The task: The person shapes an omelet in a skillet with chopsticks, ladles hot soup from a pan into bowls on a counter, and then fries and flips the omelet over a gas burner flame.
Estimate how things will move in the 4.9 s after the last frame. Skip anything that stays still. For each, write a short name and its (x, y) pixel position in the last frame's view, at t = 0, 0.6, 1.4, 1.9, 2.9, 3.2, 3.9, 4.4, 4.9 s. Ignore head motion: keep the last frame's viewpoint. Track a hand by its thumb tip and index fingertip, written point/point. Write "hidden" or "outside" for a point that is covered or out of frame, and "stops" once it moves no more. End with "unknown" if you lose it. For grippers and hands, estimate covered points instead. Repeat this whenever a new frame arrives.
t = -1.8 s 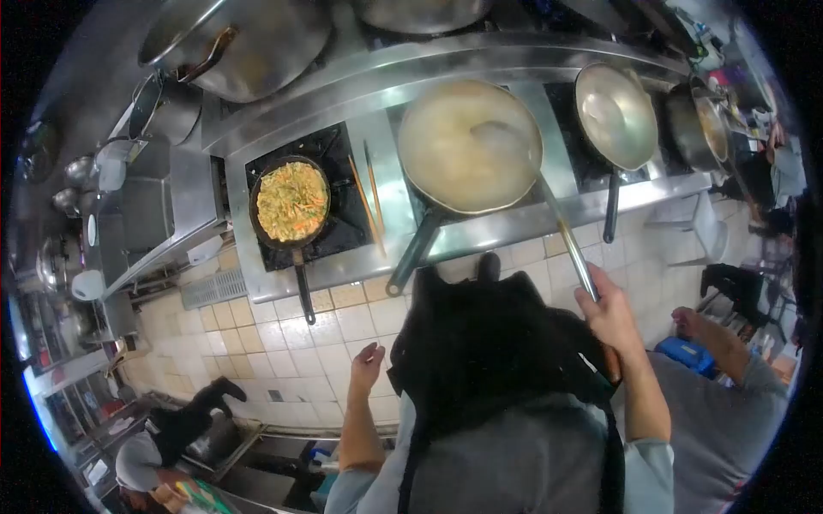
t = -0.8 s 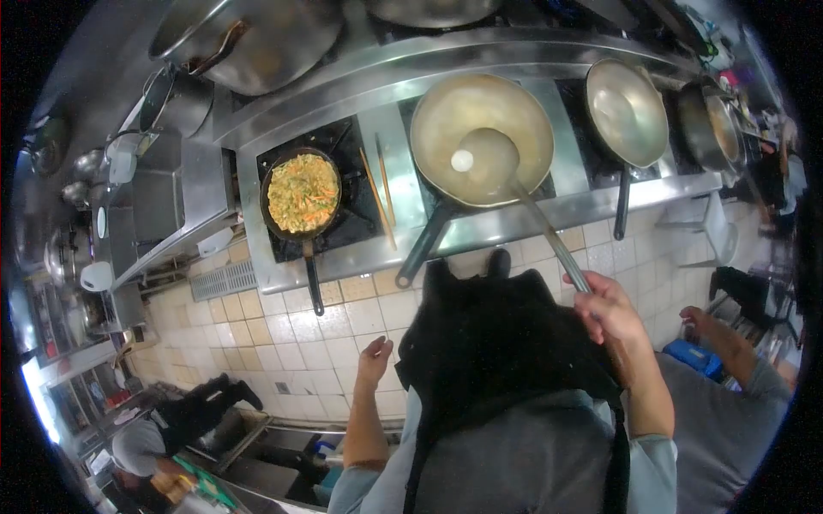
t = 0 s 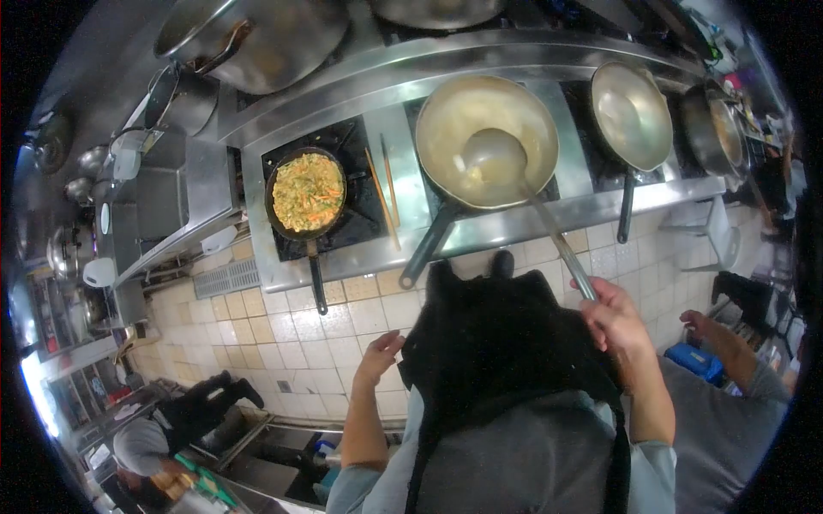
long metal ladle with wooden grip: (543, 215) (524, 221) (543, 230) (564, 235) (568, 195) (545, 201) (571, 204) (591, 171) (573, 156)
left hand: (400, 338)/(396, 333) (402, 332)/(396, 308) (451, 176)/(447, 166) (495, 171)/(495, 164) (430, 273)/(405, 244) (430, 268)/(411, 239) (400, 334)/(386, 321) (387, 365)/(380, 360) (426, 390)/(421, 377)
right hand: (585, 307)/(575, 285) (572, 317)/(565, 290) (588, 319)/(574, 297) (593, 321)/(580, 300) (580, 253)/(585, 225) (558, 249)/(556, 230) (589, 276)/(585, 252) (590, 227)/(601, 205) (575, 203)/(583, 178)

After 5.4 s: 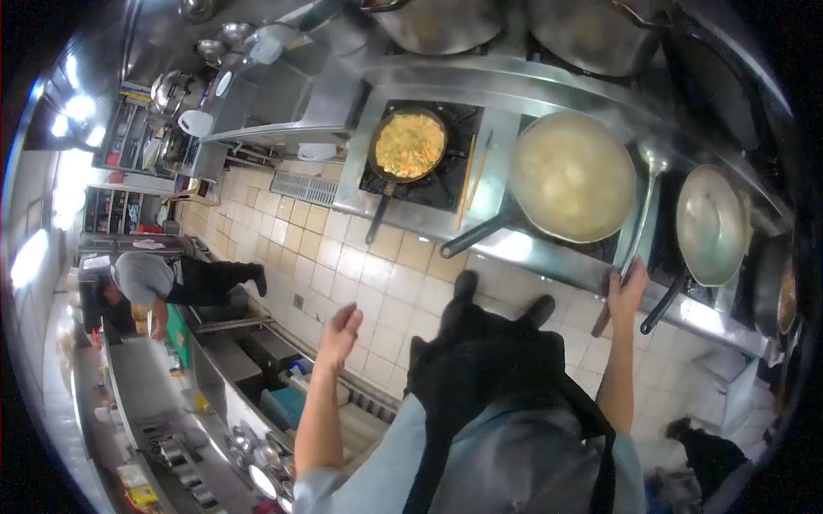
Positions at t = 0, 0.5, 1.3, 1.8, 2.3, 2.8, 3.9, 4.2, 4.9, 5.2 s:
long metal ladle with wooden grip: (640, 231) (629, 250) stops
left hand: (360, 313)/(356, 307) (377, 220)/(384, 226) (379, 212)/(389, 223) (383, 248)/(392, 251) (431, 247)/(424, 236) (438, 242)/(436, 238) stops
right hand: (619, 274)/(639, 256) (568, 332)/(583, 318) (464, 358)/(473, 344) (498, 372)/(506, 358) (498, 383)/(505, 374) (480, 410)/(488, 404) stops

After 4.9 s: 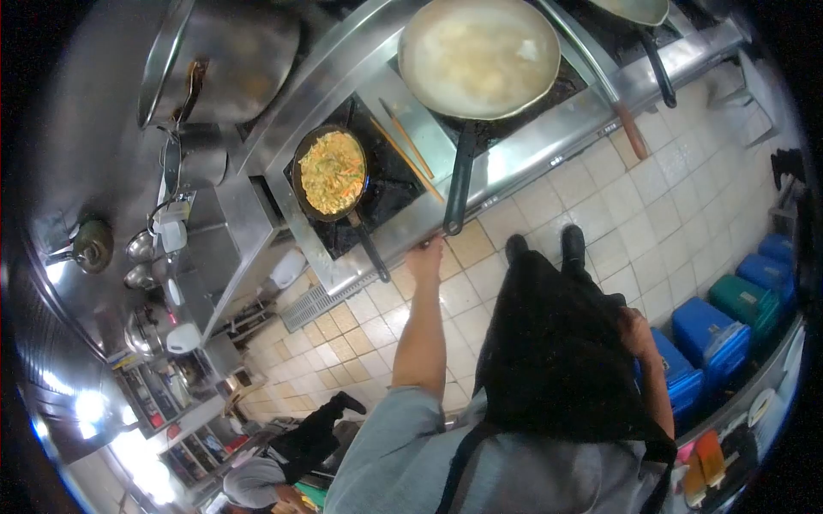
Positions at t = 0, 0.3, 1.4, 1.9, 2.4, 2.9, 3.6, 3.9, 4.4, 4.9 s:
black skillet with omelet: (331, 173) (331, 173) (331, 173) (331, 173) (331, 173) (328, 181) (294, 202) (296, 208) (321, 192) (329, 182)
left hand: (439, 237)/(431, 236) (439, 236)/(432, 237) (519, 428)/(523, 411) (473, 418)/(471, 411) (374, 415)/(373, 410) (404, 426)/(399, 421) (377, 412)/(374, 404) (377, 413)/(374, 405) (385, 426)/(382, 418) (388, 429)/(384, 421)
right hand: (622, 323)/(621, 311) (623, 322)/(622, 310) (640, 271)/(638, 257) (499, 309)/(499, 296) (353, 260)/(362, 257) (348, 254)/(350, 261) (318, 309)/(324, 316) (326, 320)/(330, 325) (338, 272)/(343, 276) (351, 259)/(356, 267)

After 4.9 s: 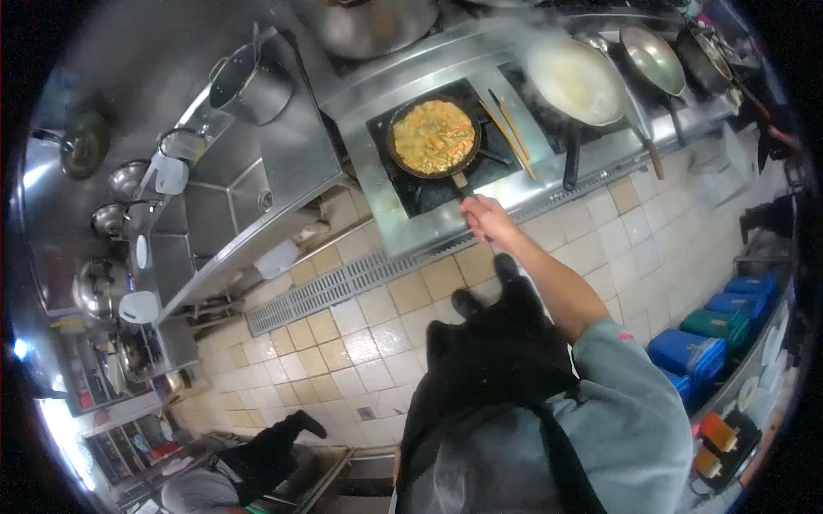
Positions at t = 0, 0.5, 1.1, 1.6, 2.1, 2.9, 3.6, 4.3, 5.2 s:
left hand: (411, 434)/(402, 426) (396, 429)/(386, 421) (371, 421)/(361, 413) (360, 413)/(349, 404) (359, 412)/(347, 403) (360, 412)/(348, 404) (411, 404)/(402, 397) (435, 410)/(429, 407) (423, 406)/(420, 400)
right hand: (467, 200)/(466, 211) (505, 241)/(502, 239) (498, 221)/(498, 218) (496, 225)/(500, 225) (497, 225)/(503, 224) (496, 225)/(502, 225) (503, 217)/(496, 229) (467, 181)/(465, 188) (504, 214)/(499, 228)

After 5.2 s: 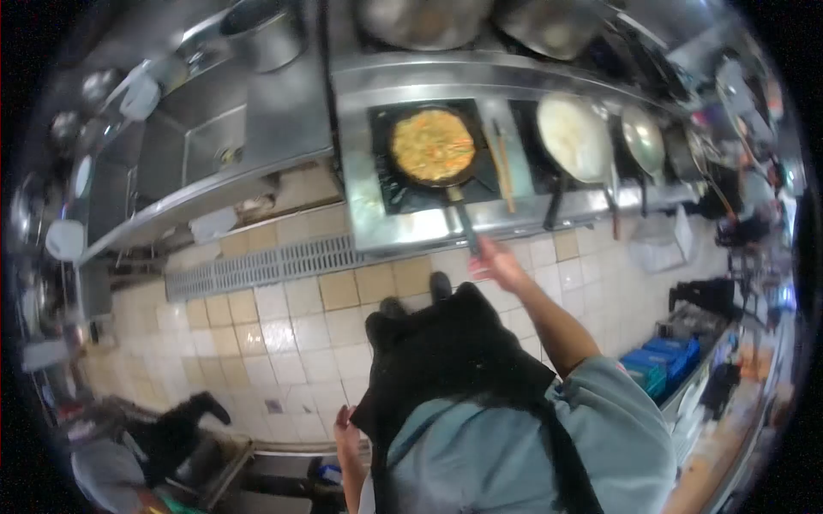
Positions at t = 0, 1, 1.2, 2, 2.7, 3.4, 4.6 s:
black skillet with omelet: (432, 146) (432, 146) (434, 147) (459, 144) (499, 54) (485, 154) (431, 147)
left hand: (355, 410)/(348, 404) (362, 416)/(355, 409) (359, 413)/(355, 408) (341, 410)/(328, 404) (325, 410)/(313, 403) (324, 418)/(311, 411) (321, 430)/(310, 422)
right hand: (485, 237)/(474, 248) (478, 232)/(466, 243) (463, 213)/(451, 224) (505, 224)/(503, 240) (522, 156)/(515, 172) (502, 236)/(498, 248) (494, 199)/(498, 191)

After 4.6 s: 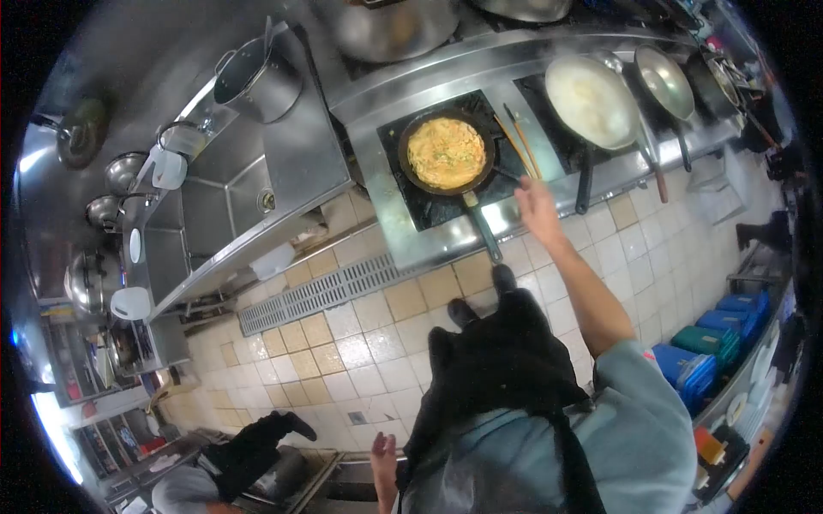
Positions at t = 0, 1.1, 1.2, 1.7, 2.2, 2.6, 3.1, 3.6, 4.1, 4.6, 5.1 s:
wooden chopstick: (514, 146) (461, 160) (449, 169) (388, 148) (409, 128) (405, 151) (420, 148) (407, 166) (411, 155) (417, 135) (401, 133)
wooden chopstick: (522, 139) (470, 155) (457, 164) (468, 148) (452, 133) (459, 148) (468, 138) (456, 165) (478, 146) (477, 132) (453, 138)
left hand: (389, 438)/(380, 432) (455, 212)/(460, 202) (466, 196)/(476, 188) (371, 175)/(368, 169) (384, 146)/(392, 137) (380, 168)/(391, 157) (389, 173)/(400, 165) (381, 185)/(387, 181) (384, 170)/(397, 164) (393, 155)/(399, 153) (376, 157)/(385, 148)
right hand: (516, 194)/(521, 183) (499, 205)/(484, 205) (489, 218)/(472, 217) (497, 177)/(491, 157) (493, 169)/(474, 144) (504, 178)/(485, 156) (519, 171)/(498, 149) (498, 188)/(473, 166) (524, 174)/(506, 157) (516, 163)/(501, 144) (496, 165)/(478, 145)

